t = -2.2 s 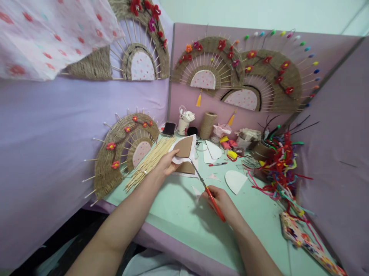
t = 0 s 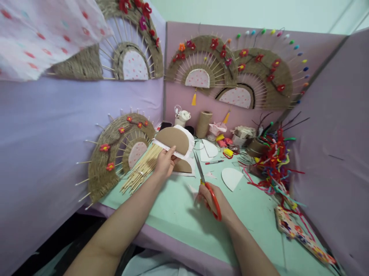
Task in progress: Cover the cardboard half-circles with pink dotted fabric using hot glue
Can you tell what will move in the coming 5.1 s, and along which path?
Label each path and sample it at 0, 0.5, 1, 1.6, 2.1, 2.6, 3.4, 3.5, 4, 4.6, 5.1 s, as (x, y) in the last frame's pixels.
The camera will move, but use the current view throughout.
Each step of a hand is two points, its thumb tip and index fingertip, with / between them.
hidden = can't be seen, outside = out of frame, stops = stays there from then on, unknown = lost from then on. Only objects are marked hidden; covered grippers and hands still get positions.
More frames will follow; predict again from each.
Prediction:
cardboard half-circle backed with pink dotted fabric: (174, 141) (174, 142) (174, 143) (174, 144) (174, 144) (173, 143) (173, 142) (174, 143) (182, 148) (194, 169) (195, 169)
scissors with red and yellow handles: (205, 186) (200, 191) (200, 190) (200, 189) (200, 189) (200, 189) (227, 175) (231, 176) (232, 176) (238, 182) (238, 182)
left hand: (177, 146)/(175, 144) (176, 147)/(175, 144) (176, 147)/(175, 145) (176, 148)/(174, 147) (176, 148)/(175, 146) (175, 148)/(173, 147) (180, 150)/(176, 145) (181, 150)/(177, 146) (187, 155)/(184, 154) (201, 169)/(204, 180) (208, 183)/(208, 184)
right hand: (199, 184)/(200, 197) (194, 188)/(197, 199) (193, 189)/(197, 198) (193, 189)/(199, 199) (194, 189)/(198, 199) (194, 190)/(199, 201) (220, 178)/(225, 181) (226, 179)/(232, 180) (225, 176)/(228, 169) (208, 178)/(206, 182) (208, 178)/(204, 180)

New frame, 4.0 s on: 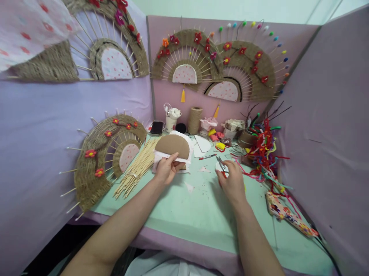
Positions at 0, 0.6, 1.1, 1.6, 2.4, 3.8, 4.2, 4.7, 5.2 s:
cardboard half-circle backed with pink dotted fabric: (173, 146) (187, 165) (187, 166) (187, 165) (192, 166) (204, 194) (204, 195) (200, 193) (200, 193)
left hand: (179, 153)/(176, 152) (194, 165)/(198, 176) (202, 178)/(201, 179) (198, 184)/(199, 188) (194, 191)/(194, 190) (194, 179)/(194, 173) (190, 177)/(190, 182) (185, 178)/(186, 181) (184, 178)/(186, 180)
right hand: (218, 169)/(220, 162) (201, 173)/(200, 177) (201, 173)/(198, 176) (203, 172)/(201, 176) (213, 167)/(210, 170) (231, 209)/(228, 215) (232, 212)/(228, 217) stops

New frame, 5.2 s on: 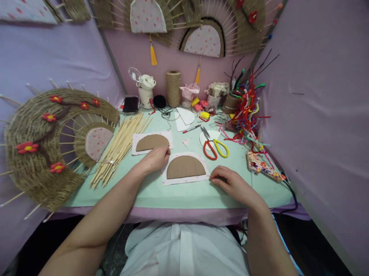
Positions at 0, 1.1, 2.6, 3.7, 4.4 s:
floral patterned hot glue gun: (264, 166) (261, 163) (180, 176) (176, 177) (186, 175)
left hand: (166, 155)/(169, 157) (172, 152)/(175, 150) (173, 165)/(180, 162) stops
right hand: (213, 179)/(211, 182) (261, 170)/(262, 160) (181, 183)/(192, 191) (178, 184)/(191, 196) (189, 183)/(201, 196)

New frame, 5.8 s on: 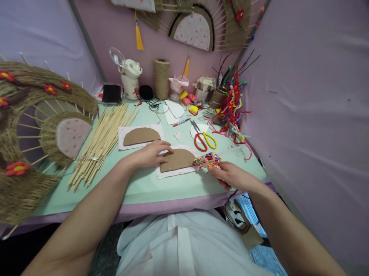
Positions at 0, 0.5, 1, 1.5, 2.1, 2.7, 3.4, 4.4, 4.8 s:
cardboard half-circle backed with pink dotted fabric: (178, 160) (178, 160) (178, 160) (178, 160) (178, 162) (172, 115) (169, 123) (160, 118) (168, 123)
floral patterned hot glue gun: (209, 162) (213, 162) (220, 158) (235, 152) (240, 154) stops
left hand: (168, 159)/(173, 153) (169, 160)/(173, 154) (169, 159)/(173, 153) (176, 150)/(170, 140) (179, 156)/(174, 150) (166, 113)/(165, 108) (169, 124)/(161, 117) (158, 120)/(150, 113) (166, 123)/(158, 115)
right hand: (208, 168)/(220, 182) (211, 167)/(222, 180) (217, 164)/(225, 175) (235, 155)/(238, 148) (199, 148)/(198, 141) (187, 112)/(177, 112) (185, 116)/(178, 122) (180, 120)/(177, 133) (192, 115)/(178, 123)

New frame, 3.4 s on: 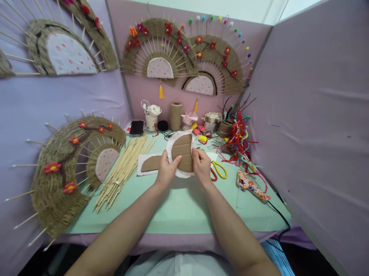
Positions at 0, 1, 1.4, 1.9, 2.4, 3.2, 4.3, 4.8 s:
cardboard half-circle backed with pink dotted fabric: (182, 153) (174, 149) (181, 153) (185, 159) (189, 162) (193, 166) (184, 158) (183, 156)
left hand: (182, 155)/(176, 149) (173, 151)/(167, 146) (179, 154)/(173, 147) (185, 160)/(180, 153) (189, 163)/(183, 154) (192, 167)/(188, 157) (184, 159)/(179, 152) unknown
right hand: (195, 149)/(190, 152) (191, 151)/(188, 163) (201, 147)/(189, 153) (196, 150)/(194, 157) (199, 148)/(198, 159) (204, 147)/(201, 157) (195, 151)/(192, 158) (194, 152)/(191, 159)

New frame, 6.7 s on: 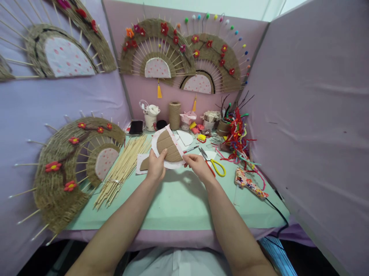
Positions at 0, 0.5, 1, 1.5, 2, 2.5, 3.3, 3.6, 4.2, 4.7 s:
cardboard half-circle backed with pink dotted fabric: (169, 147) (169, 148) (174, 150) (178, 153) (182, 158) (184, 162) (184, 152) (189, 142) (183, 144) (180, 144)
left hand: (168, 148)/(162, 141) (169, 148)/(163, 141) (174, 151)/(168, 144) (178, 153)/(173, 146) (181, 158)/(178, 149) (184, 162)/(182, 151) (172, 149)/(172, 147) (186, 157)/(185, 151) (176, 151)/(180, 152) (165, 148)/(173, 148)
right hand: (183, 155)/(181, 162) (186, 152)/(181, 159) (184, 155)/(184, 159) (188, 152)/(186, 155) (192, 149)/(190, 153) (195, 147)/(193, 151) (192, 151)/(192, 154) (194, 147)/(194, 151) (191, 148)/(188, 153) (195, 147)/(192, 152)

